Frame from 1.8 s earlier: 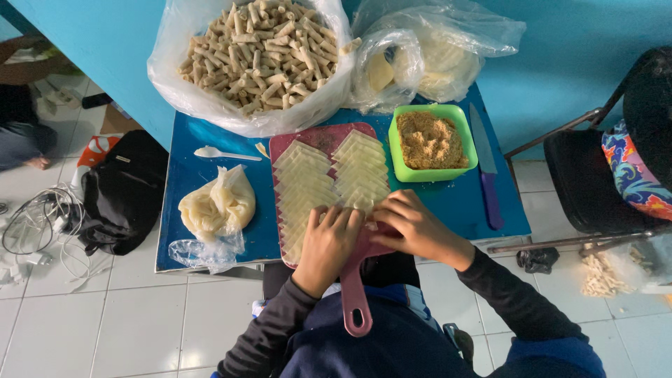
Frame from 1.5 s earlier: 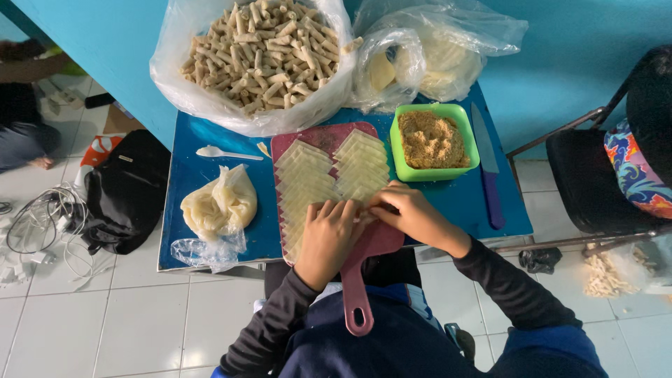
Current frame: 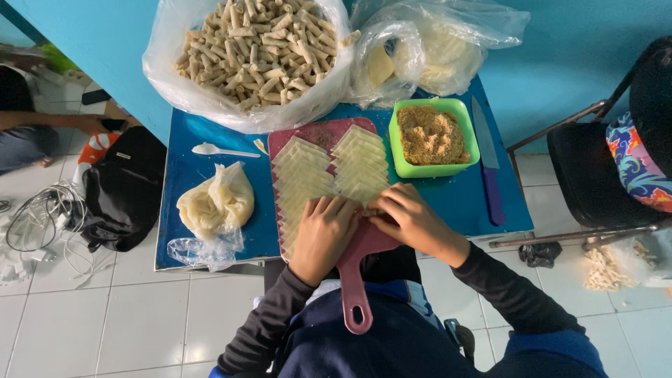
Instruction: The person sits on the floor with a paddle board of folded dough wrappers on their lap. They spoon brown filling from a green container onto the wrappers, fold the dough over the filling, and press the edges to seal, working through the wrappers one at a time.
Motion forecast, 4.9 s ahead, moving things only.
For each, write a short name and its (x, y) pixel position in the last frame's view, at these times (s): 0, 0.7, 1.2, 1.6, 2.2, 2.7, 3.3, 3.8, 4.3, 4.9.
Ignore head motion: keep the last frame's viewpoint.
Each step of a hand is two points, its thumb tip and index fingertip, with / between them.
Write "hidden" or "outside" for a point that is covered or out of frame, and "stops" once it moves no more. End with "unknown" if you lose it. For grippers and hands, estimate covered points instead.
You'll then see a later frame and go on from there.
pale thin dough wrapper: (363, 211) (364, 212) (363, 213) (362, 210) (362, 203) (364, 198) (356, 191) (357, 189) (380, 188) hidden
left hand: (358, 215)/(357, 209) (358, 220)/(357, 209) (359, 217)/(356, 206) (359, 211)/(356, 205) (358, 211)/(358, 198) (353, 213)/(358, 187) (330, 222)/(331, 185) (318, 234)/(321, 202) (345, 234)/(349, 214) (306, 215)/(299, 213)
right hand: (372, 221)/(372, 209) (373, 213)/(374, 205) (370, 220)/(370, 208) (369, 213)/(371, 205) (369, 203)/(370, 195) (371, 205)/(371, 194) (366, 200)/(360, 182) (370, 189)/(366, 176) (382, 177)/(382, 176) (427, 153)/(426, 139)

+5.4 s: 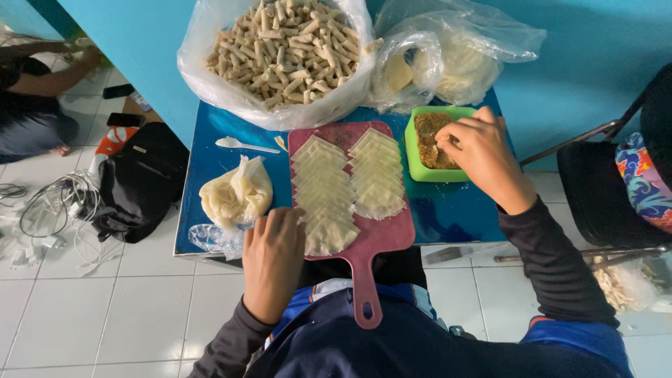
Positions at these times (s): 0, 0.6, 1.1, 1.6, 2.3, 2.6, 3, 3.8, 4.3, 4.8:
left hand: (302, 227)/(301, 210) (364, 212)/(354, 198) (376, 212)/(349, 198) (370, 210)/(348, 198) (369, 209)/(364, 201) (378, 206)/(373, 196) (381, 211)/(380, 201) (381, 208)/(376, 194) (377, 210)/(375, 195) (373, 219)/(375, 209)
right hand: (440, 144)/(443, 143) (384, 201)/(383, 191) (382, 209)/(383, 196) (391, 201)/(390, 191) (451, 140)/(461, 139) (453, 151)/(456, 147) (405, 204)/(411, 196) (393, 204)/(399, 189) (393, 212)/(391, 203) (399, 214)/(389, 208)

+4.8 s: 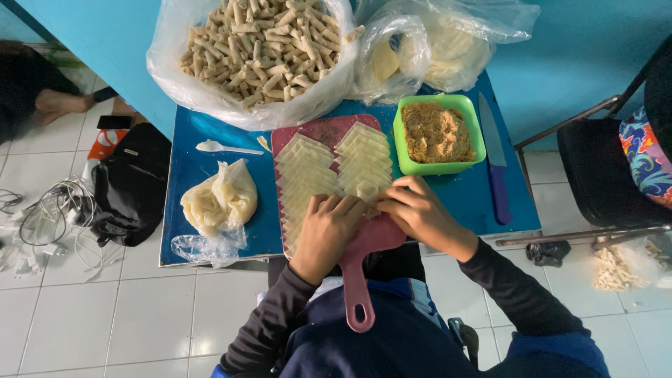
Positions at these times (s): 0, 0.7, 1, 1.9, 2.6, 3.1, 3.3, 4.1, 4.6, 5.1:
pale thin dough wrapper: (369, 202) (369, 200) (371, 200) (370, 196) (369, 191) (365, 181) (364, 178) hidden hidden hidden
left hand: (360, 219)/(361, 208) (367, 203)/(360, 197) (360, 206)/(363, 195) (356, 201)/(360, 194) (357, 204)/(361, 185) (358, 202)/(357, 174) (356, 206)/(356, 174) (354, 224)/(357, 199) (323, 230)/(323, 202) (284, 246)/(276, 240)
right hand: (388, 212)/(376, 206) (377, 204)/(377, 194) (380, 206)/(376, 196) (382, 200)/(374, 189) (380, 196)/(373, 184) (381, 195)/(370, 174) (379, 192)/(371, 174) (397, 90)/(402, 62) (419, 148)/(417, 142) (428, 137)/(431, 137)

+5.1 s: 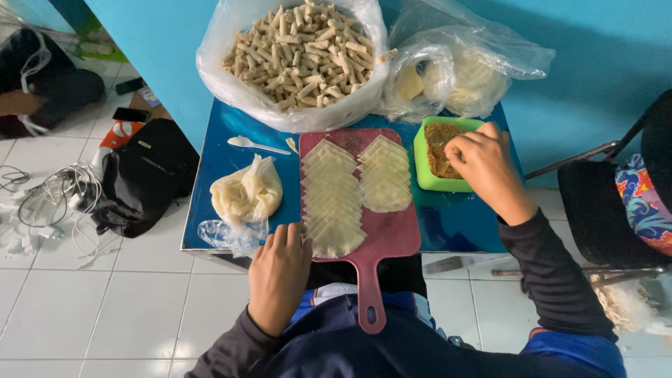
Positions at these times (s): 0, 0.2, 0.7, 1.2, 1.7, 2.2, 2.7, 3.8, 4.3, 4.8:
pale thin dough wrapper: (337, 239) (337, 239) (337, 239) (313, 237) (319, 237) (317, 236) (327, 233) (322, 233) stops
left hand: (307, 240)/(300, 234) (310, 247)/(300, 243) (331, 249)/(308, 249) (328, 250)/(306, 245) (324, 248)/(312, 245) (321, 246)/(314, 236) (330, 246)/(321, 238) (333, 254)/(323, 241) stops
right hand: (449, 154)/(451, 154) (438, 158)/(439, 156) (335, 245)/(329, 234) (332, 249)/(328, 238) (343, 241)/(335, 233) (341, 249)/(332, 236) (354, 237)/(358, 230) (345, 251)/(348, 229) (345, 249)/(345, 232) (347, 252)/(342, 240)

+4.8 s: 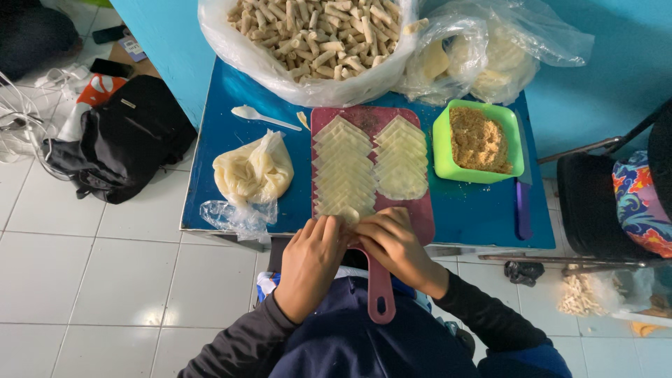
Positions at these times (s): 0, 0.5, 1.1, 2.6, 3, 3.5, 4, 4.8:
pale thin dough wrapper: (349, 223) (348, 225) (349, 228) (350, 222) (350, 220) (349, 217) (347, 214) (345, 208)
left hand: (348, 239)/(337, 229) (332, 250)/(340, 233) (340, 234)/(339, 223) (332, 239)/(342, 215) (332, 236)/(340, 212) (331, 235)/(340, 209) (332, 229)/(338, 206) (336, 227)/(328, 191)
right hand: (360, 240)/(357, 227) (356, 257)/(352, 234) (361, 235)/(359, 225) (357, 227)/(356, 214) (354, 226)/(354, 213) (358, 223)/(355, 211) (355, 221)/(355, 211) (353, 220)/(352, 204)

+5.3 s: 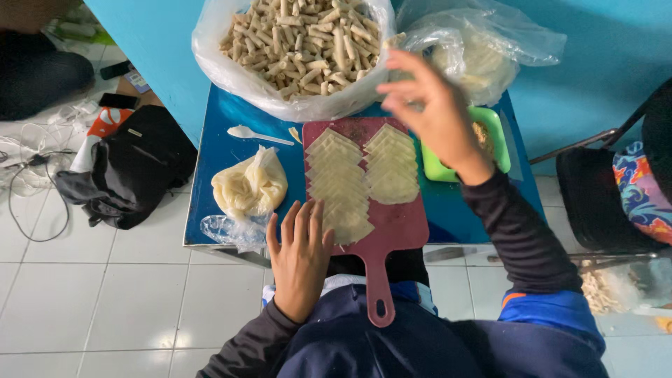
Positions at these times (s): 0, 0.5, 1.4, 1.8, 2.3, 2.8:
left hand: (328, 230)/(316, 200) (325, 237)/(317, 221) (328, 246)/(314, 225) (337, 240)/(315, 229) (330, 240)/(312, 229) (329, 237)/(320, 231)
right hand: (392, 106)/(395, 77) (451, 144)/(450, 128) (411, 176)/(411, 173) (339, 237)/(336, 224) (350, 232)/(349, 224) (348, 232)/(352, 224)

